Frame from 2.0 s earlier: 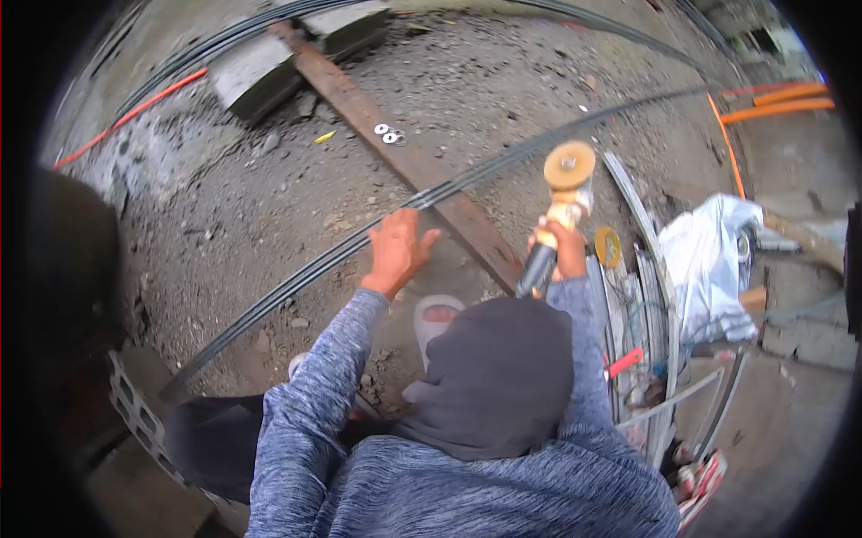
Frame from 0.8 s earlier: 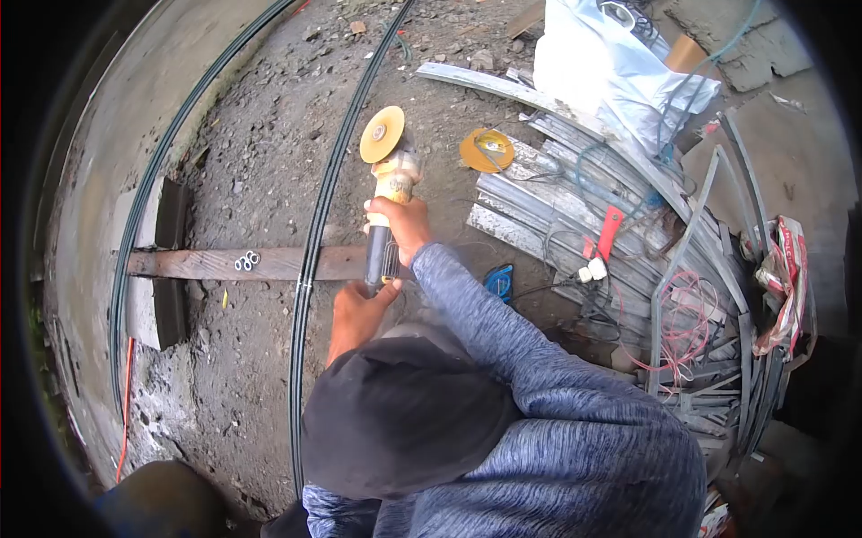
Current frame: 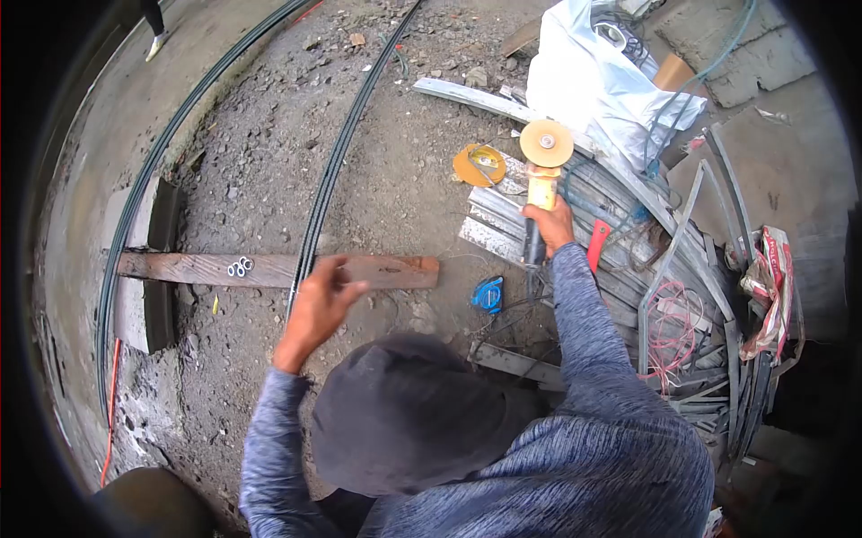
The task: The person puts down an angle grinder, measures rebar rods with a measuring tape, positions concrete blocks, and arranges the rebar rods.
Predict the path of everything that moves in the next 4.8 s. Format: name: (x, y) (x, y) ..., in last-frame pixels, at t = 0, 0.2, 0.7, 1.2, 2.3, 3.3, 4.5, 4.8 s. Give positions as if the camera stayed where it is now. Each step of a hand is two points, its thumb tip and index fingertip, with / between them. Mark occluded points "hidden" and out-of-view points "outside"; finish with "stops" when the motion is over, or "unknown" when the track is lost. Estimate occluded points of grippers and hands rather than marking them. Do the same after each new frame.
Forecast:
yellow angle grinder: (541, 186) (544, 182) (528, 181) (524, 181) (527, 170) stops
short steel rebar rod: (285, 410) (285, 410) (285, 410) (285, 410) (285, 410) (274, 382) (269, 423) (218, 413)
left hand: (362, 287)/(346, 261) (294, 310)/(281, 289) (242, 334)/(231, 319) (235, 334)/(223, 321) (275, 375)/(269, 375) (266, 384)/(275, 397) (240, 436)/(251, 465) (180, 417)/(178, 449)
right hand: (523, 210)/(534, 199) (532, 205)/(548, 195) (522, 206)/(531, 193) (522, 207)/(537, 191) (545, 246)/(549, 216) (285, 252)/(283, 243) (250, 265)/(272, 253) (247, 264)/(267, 249)

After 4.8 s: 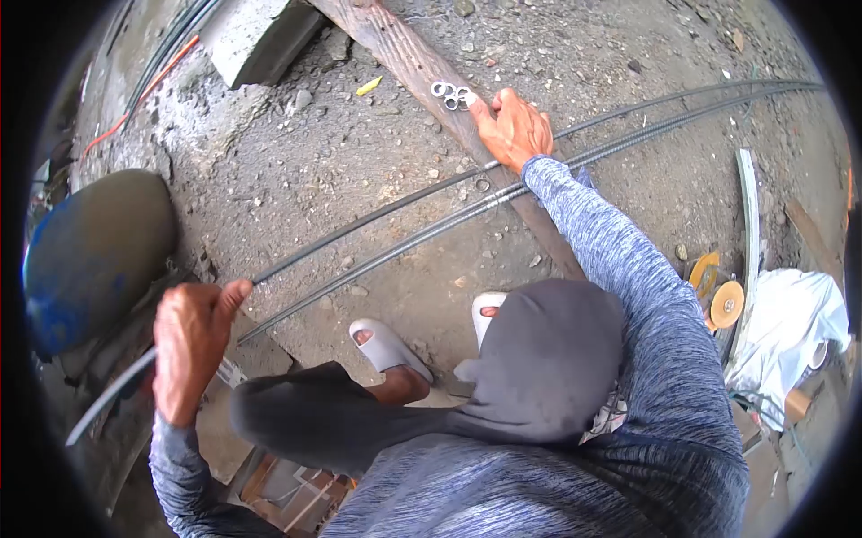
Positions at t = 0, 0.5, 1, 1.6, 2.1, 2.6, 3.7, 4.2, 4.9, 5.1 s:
short steel rebar rod: (290, 260) (218, 265) (227, 229) (321, 172) stops
short steel rebar rod: (353, 272) (353, 272) (353, 272) (353, 272) (360, 271) (336, 265) (336, 269) (350, 215) (287, 200) (290, 199)
left hand: (243, 286)/(216, 318) (241, 268)/(210, 276) (222, 251)/(212, 267) (303, 198)/(289, 207) (345, 275)/(344, 278) (324, 293)/(316, 293) (306, 291)/(295, 315) (325, 233)/(234, 280) (270, 208)/(256, 217) (267, 210)/(256, 220)
right hand: (470, 107)/(500, 107) (475, 104)/(500, 103) (491, 89)/(503, 96) (540, 200)/(541, 176) (531, 188)/(544, 169) (513, 154)/(546, 165) (465, 123)/(505, 101) (468, 116)/(501, 104) (498, 101)/(506, 97) (537, 129)/(549, 121)

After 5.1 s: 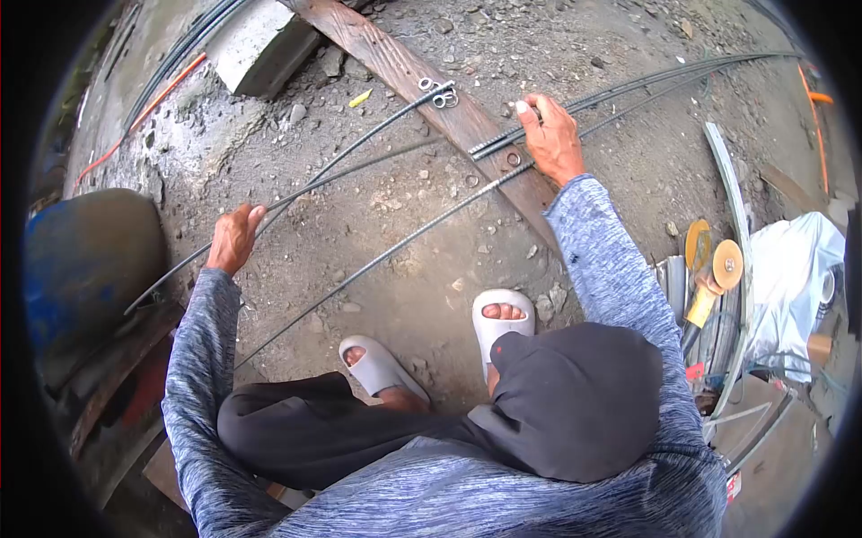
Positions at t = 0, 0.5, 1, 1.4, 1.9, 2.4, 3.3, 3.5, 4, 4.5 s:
short steel rebar rod: (283, 202) (324, 190) (313, 208) stops
short steel rebar rod: (360, 272) (360, 272) (355, 272) (355, 280) (345, 277) (337, 297) (261, 248) (280, 226) (358, 218) (404, 246)
blue tape measure: (598, 325) (598, 325) (598, 325) (598, 325) (598, 325) (598, 325) (598, 325) (598, 325) (598, 325) (613, 316)
left hand: (260, 208)/(248, 221) (315, 196)/(306, 192) (348, 287)/(336, 289) (332, 294)/(329, 320) (324, 297)/(316, 312) (300, 308)/(289, 337) (227, 285)/(214, 302) (265, 261)/(249, 287) (360, 248)/(343, 268) (370, 281)/(359, 282)
right hand: (517, 107)/(527, 105) (527, 127)/(536, 124) (521, 140)/(533, 138) (487, 136)/(514, 152) (462, 129)/(491, 105) (463, 131)/(484, 106) (472, 122)/(488, 104) (503, 131)/(525, 111) (603, 359)/(629, 351) (606, 318)/(641, 322)

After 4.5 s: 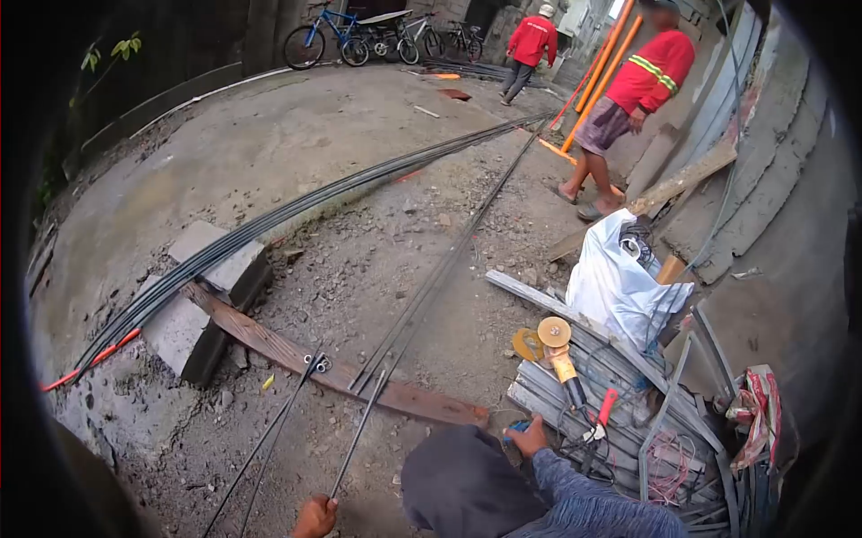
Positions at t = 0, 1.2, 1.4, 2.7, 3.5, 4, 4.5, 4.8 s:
short steel rebar rod: (343, 471) outside stops
blue tape measure: (519, 429) (360, 523) (370, 496) (359, 510) hidden hidden hidden (340, 499)
left hand: (333, 502)/(326, 509) outside outside outside outside outside outside outside
right hand: (508, 430)/(536, 413) (362, 531)/(345, 513) (374, 502)/(361, 495) (363, 516)/(356, 508) (347, 512)/(351, 508) (346, 515)/(351, 510) (343, 521)/(346, 513) (344, 507)/(337, 495)

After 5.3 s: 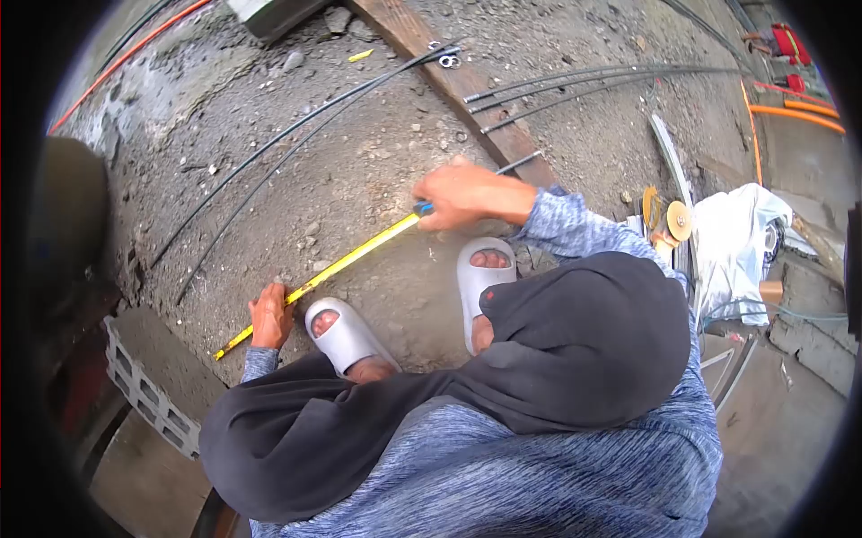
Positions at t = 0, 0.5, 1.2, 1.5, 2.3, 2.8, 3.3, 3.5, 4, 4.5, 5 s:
blue tape measure: (426, 208) (580, 139) (576, 139) (580, 141) (615, 185) (587, 226) (516, 231) (503, 242) (588, 175) hidden hidden
left hand: (291, 305)/(286, 294) (288, 306)/(287, 294) (290, 307)/(285, 296) (289, 307)/(284, 295) (268, 321)/(264, 319) (305, 283)/(299, 278) (333, 303)/(313, 275) (332, 301)/(313, 267) (329, 312)/(321, 294) (252, 350)/(246, 343) (192, 440)/(216, 435)
right hand: (429, 224)/(434, 206) (583, 148)/(585, 140) (579, 146)/(578, 136) (580, 147)/(583, 140) (618, 202)/(613, 185) (589, 244)/(585, 218) (512, 254)/(507, 216) (502, 265)/(495, 231) (580, 181)/(592, 162) (456, 80)/(451, 62) (158, 268)/(166, 222)

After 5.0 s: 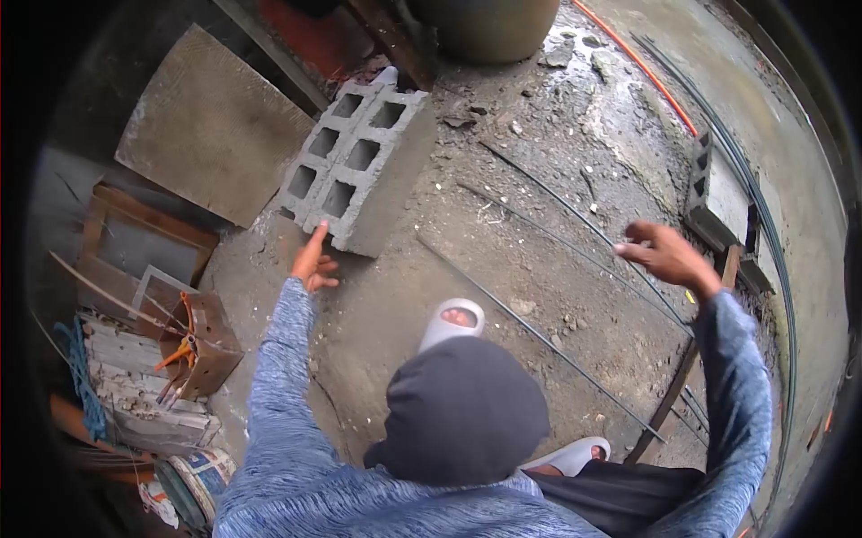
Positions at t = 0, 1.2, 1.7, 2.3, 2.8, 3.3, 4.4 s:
gray hollow concrete block: (377, 172) (373, 163) (421, 133) (433, 105) (450, 108) (455, 113) (473, 121)
left hand: (325, 223)/(322, 245) (342, 217)/(344, 220) (383, 178)/(379, 183) (394, 136)/(394, 145) (394, 128)/(393, 141) (405, 165)/(407, 135) (572, 217)/(582, 204)
right hand: (618, 248)/(629, 236) (392, 116)/(422, 130) (460, 102)/(472, 117) (471, 78)/(482, 95) (464, 139)/(476, 148) (523, 260)/(530, 261) (653, 282)/(664, 280)

